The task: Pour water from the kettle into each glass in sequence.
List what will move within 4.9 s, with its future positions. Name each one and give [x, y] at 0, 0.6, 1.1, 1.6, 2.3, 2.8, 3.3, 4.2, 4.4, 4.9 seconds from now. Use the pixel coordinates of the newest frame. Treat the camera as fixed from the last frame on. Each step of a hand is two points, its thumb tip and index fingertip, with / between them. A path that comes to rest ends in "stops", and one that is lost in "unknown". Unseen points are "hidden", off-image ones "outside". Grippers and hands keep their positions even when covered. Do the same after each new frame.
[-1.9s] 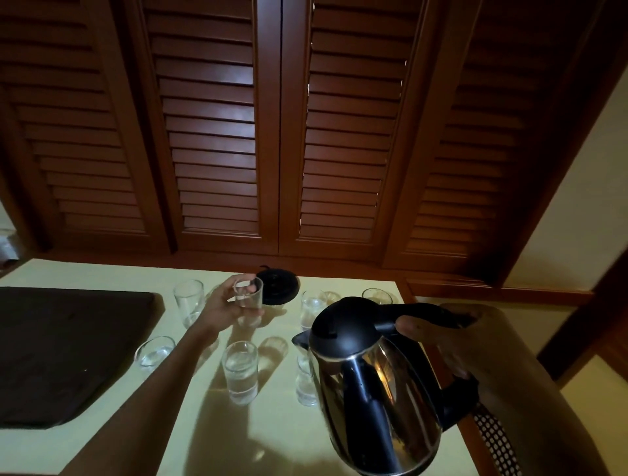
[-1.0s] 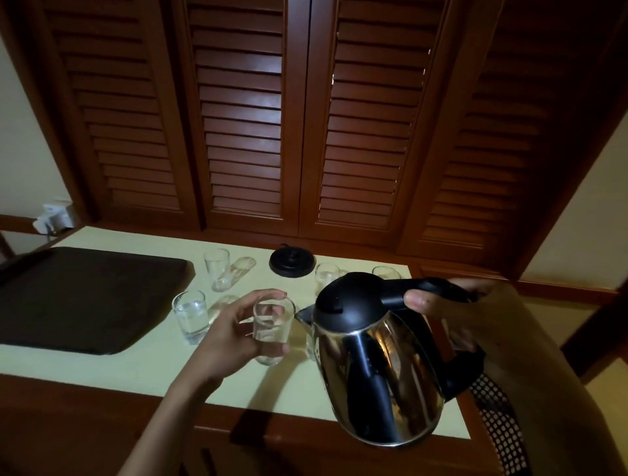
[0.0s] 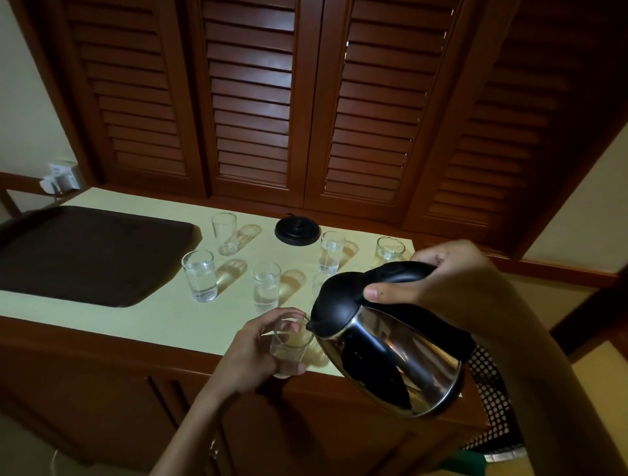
steel electric kettle: [388, 345] [395, 342] [402, 335] [403, 331] [412, 327] [414, 328] [418, 329] [414, 329] [407, 310] [398, 288]
clear drinking glass: [289, 346] [294, 346] [300, 344] [301, 343] [306, 343] [308, 344] [310, 342] [303, 326] [292, 273] [287, 229]
left hand: [308, 371]/[306, 317] [311, 371]/[310, 318] [316, 366]/[315, 319] [317, 366]/[318, 317] [321, 366]/[321, 319] [323, 366]/[321, 318] [325, 364]/[327, 316] [316, 348]/[313, 299] [304, 294]/[301, 249] [302, 242]/[290, 216]
right hand: [360, 302]/[393, 302] [355, 305]/[390, 295] [359, 300]/[399, 281] [361, 300]/[395, 288] [368, 295]/[398, 287] [373, 298]/[403, 288] [376, 298]/[405, 289] [429, 278]/[443, 287] [439, 253]/[463, 278] [433, 229]/[451, 257]

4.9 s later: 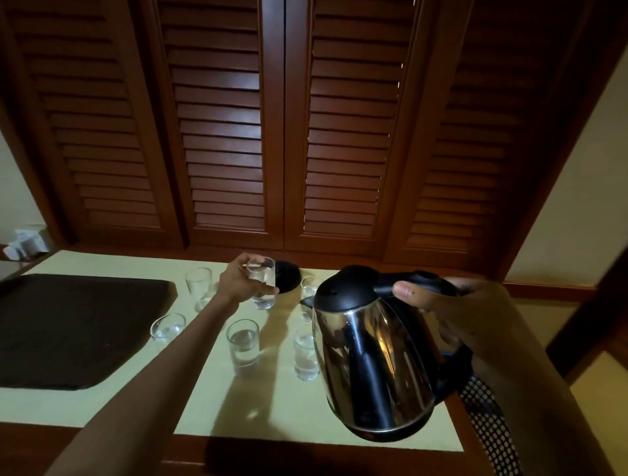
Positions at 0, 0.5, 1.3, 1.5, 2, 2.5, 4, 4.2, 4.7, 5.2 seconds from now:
steel electric kettle: [373, 353] [361, 343] [280, 320] [239, 311] [218, 313] [196, 302] [169, 377] [164, 377] [173, 370] [174, 365]
clear drinking glass: [262, 283] [261, 294] [239, 286] stops
clear drinking glass: [200, 289] [200, 289] [200, 289] [200, 289] [200, 288] [181, 263] [155, 400] stops
left hand: [279, 295]/[265, 268] [273, 304]/[263, 281] [196, 302]/[187, 257] [197, 317]/[195, 277] [204, 307]/[202, 275] [184, 280]/[184, 240] [157, 429]/[163, 365] stops
right hand: [399, 290]/[423, 313] [386, 281]/[386, 281] [304, 257]/[308, 259] [272, 257]/[283, 261] [241, 262]/[266, 274] [223, 250]/[238, 258] [127, 338]/[178, 327] [122, 338]/[167, 328] [120, 337]/[178, 321] [119, 334]/[177, 318]

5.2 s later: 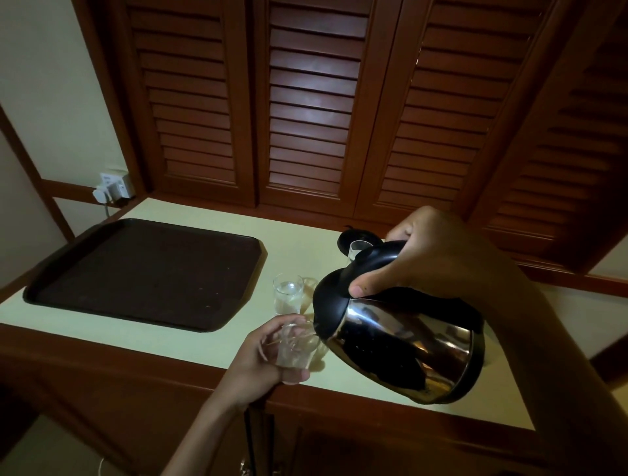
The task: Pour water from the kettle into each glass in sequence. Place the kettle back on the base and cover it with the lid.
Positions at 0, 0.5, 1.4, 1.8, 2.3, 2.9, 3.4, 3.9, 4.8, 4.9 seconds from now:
steel electric kettle: [400, 331] [401, 333] [401, 332] [407, 336] [427, 340] [428, 301] [421, 284] [413, 275] [398, 172] [396, 170]
clear drinking glass: [295, 352] [294, 352] [295, 354] [296, 357] [298, 351] [293, 234] [299, 239] [302, 255] [306, 253] [306, 253]
left hand: [305, 379]/[304, 325] [304, 378]/[303, 322] [304, 382]/[305, 327] [306, 385]/[306, 327] [311, 379]/[307, 321] [308, 255]/[294, 207] [312, 254]/[298, 223] [311, 267]/[303, 239] [407, 121]/[408, 105] [401, 126]/[403, 110]
right hand: [343, 293]/[382, 282] [344, 298]/[374, 284] [337, 301]/[372, 282] [338, 304]/[372, 283] [384, 293]/[425, 287] [464, 229]/[486, 264] [455, 219]/[472, 240] [451, 215]/[460, 229] [429, 129]/[431, 145] [423, 132]/[425, 147]

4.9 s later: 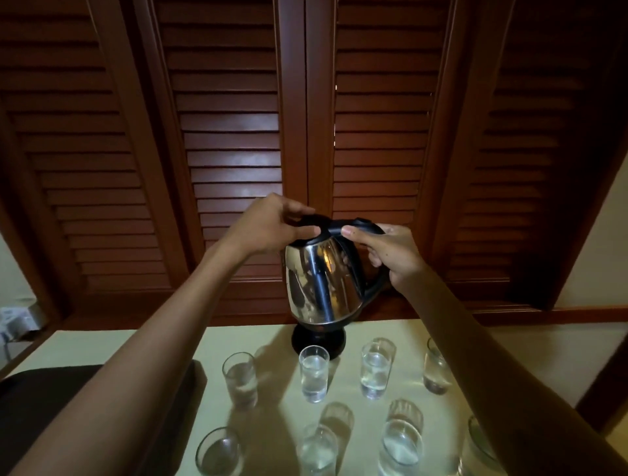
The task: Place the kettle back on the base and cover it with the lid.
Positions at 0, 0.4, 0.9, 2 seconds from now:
steel electric kettle: [325, 275] [323, 285] [321, 304] [322, 315]
left hand: [317, 230]/[318, 210] [322, 253]/[326, 243] [324, 273]/[319, 258] [325, 286]/[320, 265]
right hand: [343, 231]/[352, 240] [339, 259]/[346, 259] [338, 279]/[346, 278] [338, 298]/[348, 296]

